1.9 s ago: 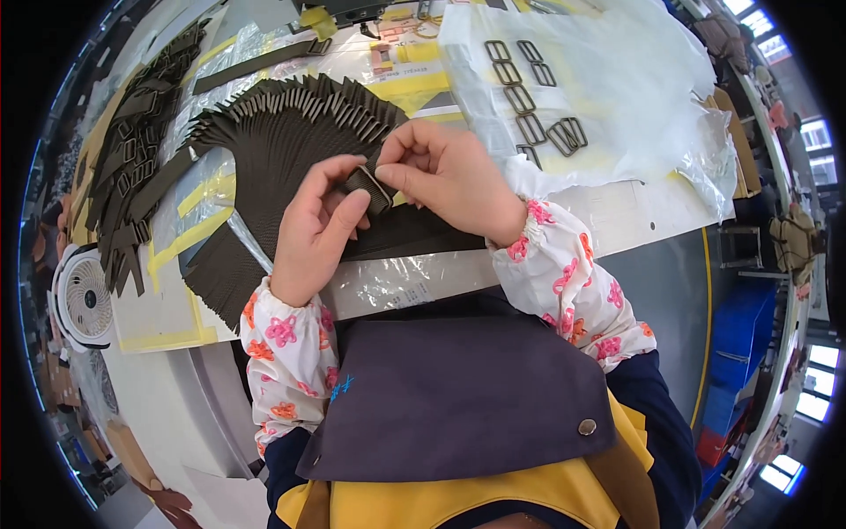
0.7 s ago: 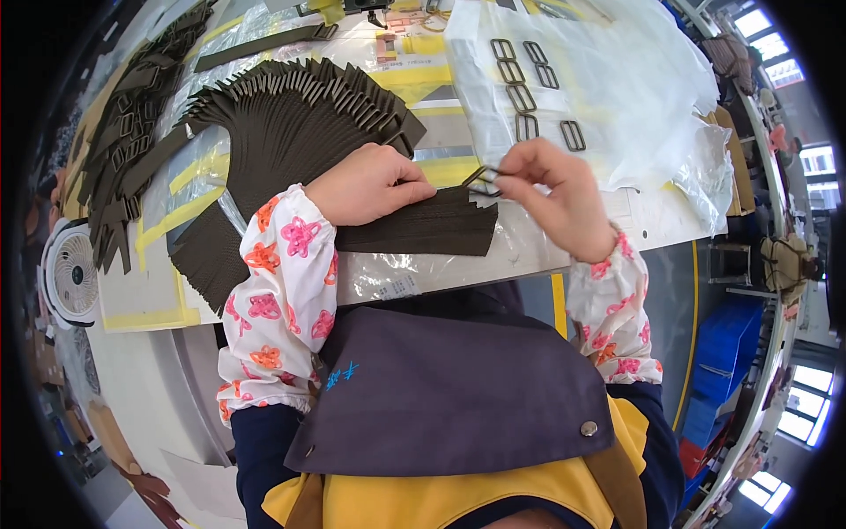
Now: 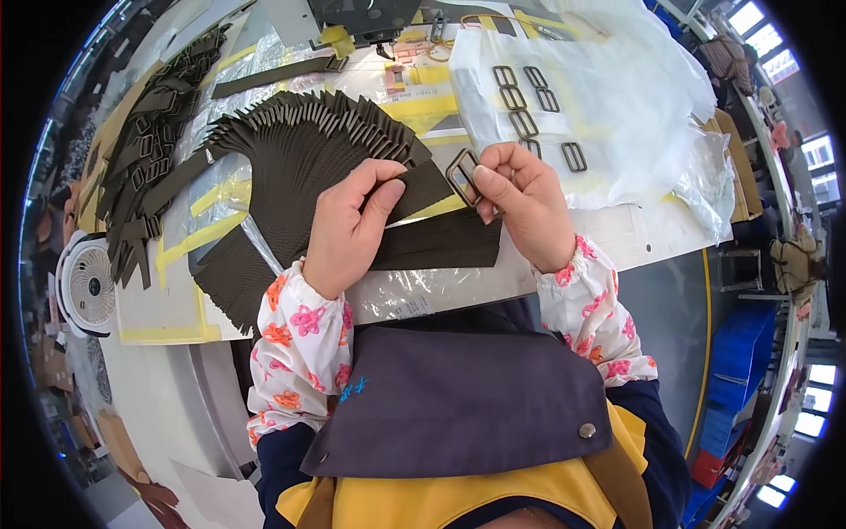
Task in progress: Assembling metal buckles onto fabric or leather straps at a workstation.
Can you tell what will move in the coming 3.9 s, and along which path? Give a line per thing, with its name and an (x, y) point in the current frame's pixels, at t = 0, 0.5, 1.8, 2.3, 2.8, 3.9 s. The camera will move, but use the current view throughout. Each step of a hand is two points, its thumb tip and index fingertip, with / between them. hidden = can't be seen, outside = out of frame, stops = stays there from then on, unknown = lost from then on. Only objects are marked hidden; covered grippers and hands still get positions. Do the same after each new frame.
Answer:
tied bundle of dark olive straps: (301, 183) (286, 184) (302, 191) (308, 186) (278, 198) (299, 185)
metal slider buckle: (465, 177) (409, 202) (403, 176) (403, 176) hidden hidden
metal slider buckle: (574, 157) (574, 157) (573, 153) (543, 157) (459, 202) (393, 204)
left hand: (400, 185)/(401, 177) (394, 206)/(399, 189) (423, 214)/(426, 203) (433, 226)/(436, 225) (405, 195)/(412, 184) (382, 211)/(370, 207)
right hand: (477, 174)/(477, 172) (410, 191)/(411, 186) (574, 160)/(587, 156) (555, 152)/(547, 154) (473, 203)/(479, 197) (402, 203)/(410, 201)

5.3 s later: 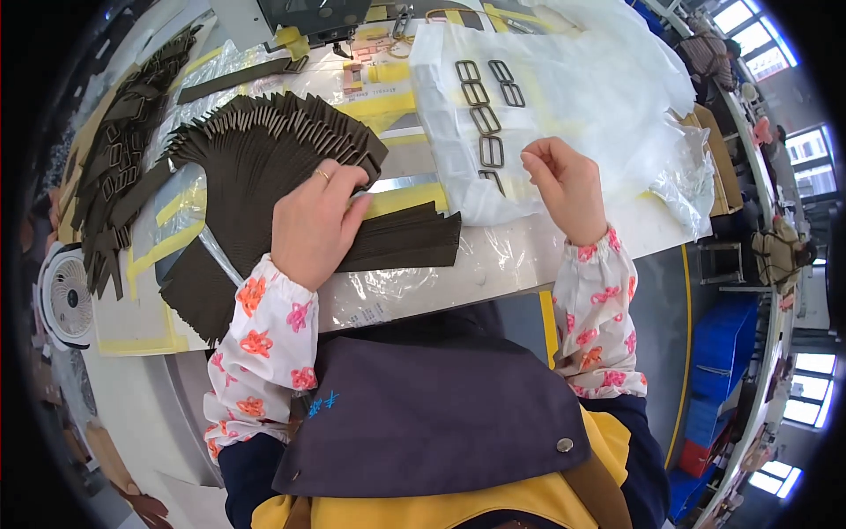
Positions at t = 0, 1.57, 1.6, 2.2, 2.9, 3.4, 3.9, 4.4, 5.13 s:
tied bundle of dark olive straps: (258, 185) (250, 193) (249, 194) (245, 194) (255, 211) (263, 190) (241, 186) (237, 191) (226, 195)
metal slider buckle: (490, 152) (364, 183) (361, 183) (350, 218) hidden hidden hidden hidden hidden
metal slider buckle: (492, 183) hidden hidden hidden (478, 174) (509, 156) (390, 183) (397, 166) (344, 190)
left hand: (365, 198)/(362, 179) (349, 207)/(337, 205) (346, 209)/(333, 207) (352, 223)/(341, 194) (383, 243)/(373, 241) (394, 206)/(389, 197) (332, 193)/(336, 186) (324, 183)/(326, 176) (335, 202)/(325, 187)
right hand: (523, 157)/(526, 154) (368, 180)/(371, 175) (367, 182)/(373, 180) (373, 206)/(376, 198) (493, 186)/(495, 170) (514, 145)/(509, 131) (403, 160)/(390, 142) (414, 131)/(390, 142) (344, 185)/(345, 183)

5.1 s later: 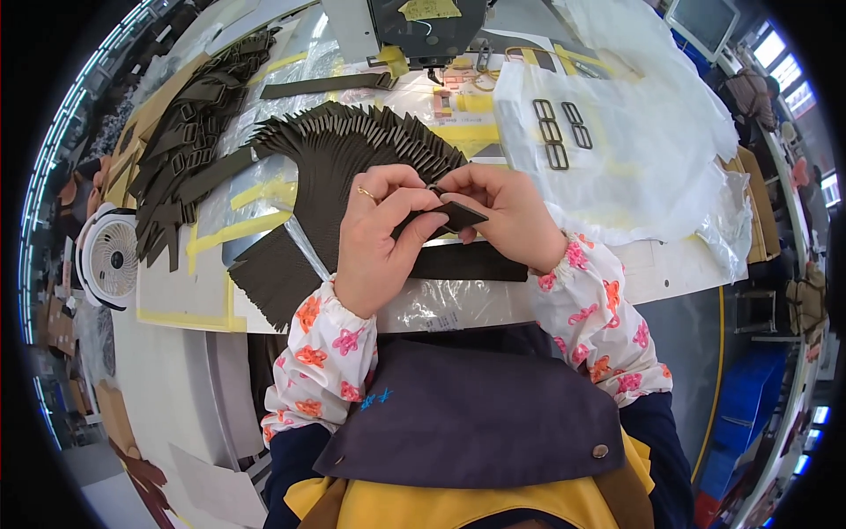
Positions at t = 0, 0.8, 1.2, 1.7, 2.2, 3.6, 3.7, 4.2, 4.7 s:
tied bundle of dark olive straps: (330, 189) (348, 193) (345, 191) (357, 198) (358, 180) (317, 198) (322, 199) (329, 196) (320, 177)
metal slider buckle: (443, 205) (435, 221) (463, 205) (463, 205) hidden hidden hidden hidden hidden
metal slider buckle: (556, 156) (556, 156) (557, 155) (552, 142) (508, 204) (437, 225) (467, 230) (454, 196) hidden
left hand: (438, 214)/(432, 199) (427, 227)/(427, 202) (474, 256)/(460, 248) (479, 275)/(472, 270) (455, 195)/(451, 197) (435, 223)/(424, 204) (456, 240)/(446, 216) (422, 217)/(422, 153) (355, 167)/(337, 128)
right hand: (442, 200)/(441, 199) (460, 192)/(462, 186) (551, 165)/(568, 148) (564, 146)/(563, 137) (518, 193)/(506, 190) (458, 220)/(462, 216) (485, 202)/(486, 196) (485, 224)/(497, 190) (461, 284)/(463, 259)

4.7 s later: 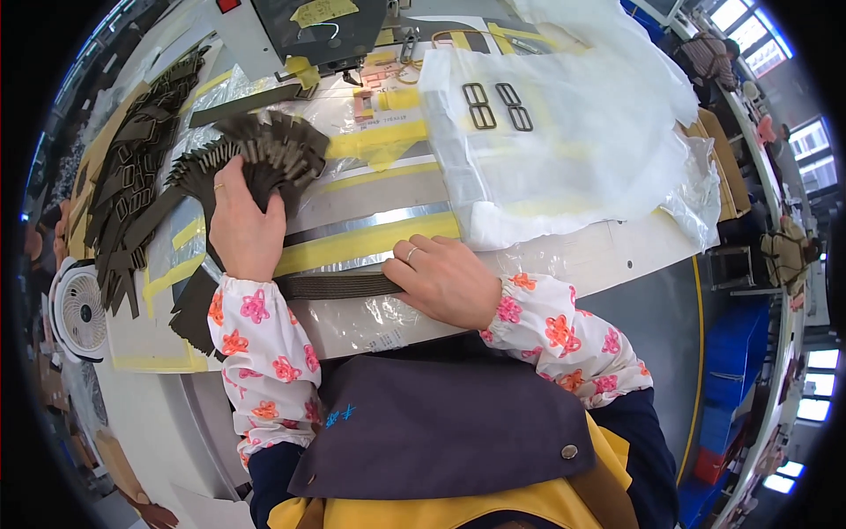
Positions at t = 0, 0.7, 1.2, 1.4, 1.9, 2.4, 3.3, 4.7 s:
tied bundle of dark olive straps: (238, 212) (241, 222) (252, 225) (243, 226) (224, 222) (225, 237) (245, 223) (258, 226)
metal slider buckle: (482, 116) (480, 107) (494, 114) (449, 162) (443, 217) (393, 287) (326, 258) (362, 200)
left hand: (277, 191)/(252, 155) (336, 238)/(333, 218) (428, 258)/(416, 256) (421, 265)/(415, 257) (377, 230)/(381, 216) (370, 279)/(374, 255) (319, 254)/(314, 249) (412, 248)/(410, 236)
right hand: (401, 295)/(397, 269) (477, 104)/(492, 93) (497, 111)/(502, 107) (460, 159)/(464, 161) (437, 214)/(428, 216) (374, 254)/(368, 247) (343, 265)/(349, 256) (539, 120)/(532, 118)

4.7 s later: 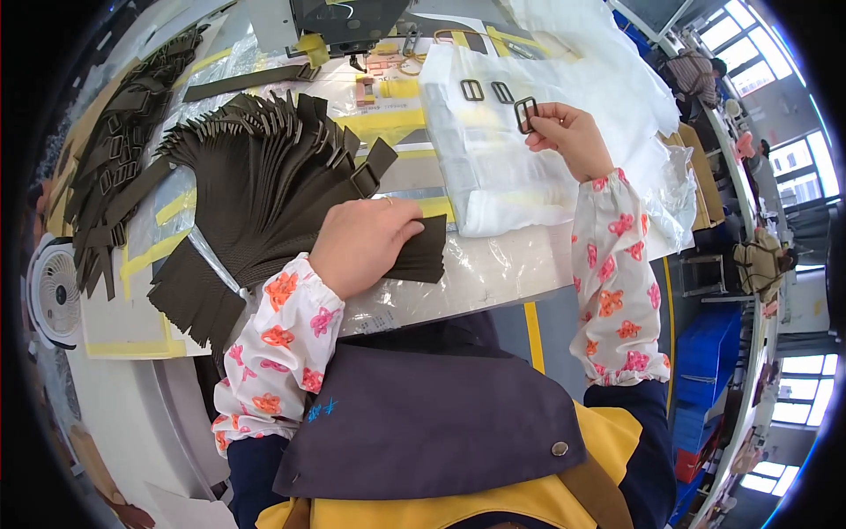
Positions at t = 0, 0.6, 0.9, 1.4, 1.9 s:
metal slider buckle: (526, 115) (447, 215) (444, 281) (452, 253) (457, 254)
left hand: (408, 229)/(406, 217) (373, 209)/(370, 204) (391, 239)/(387, 230) (394, 243)/(392, 235) (399, 245)/(395, 228)
right hand: (531, 115)/(523, 114) (458, 209)/(451, 205) (451, 274)/(449, 265) (455, 259)/(454, 249) (457, 260)/(459, 248)

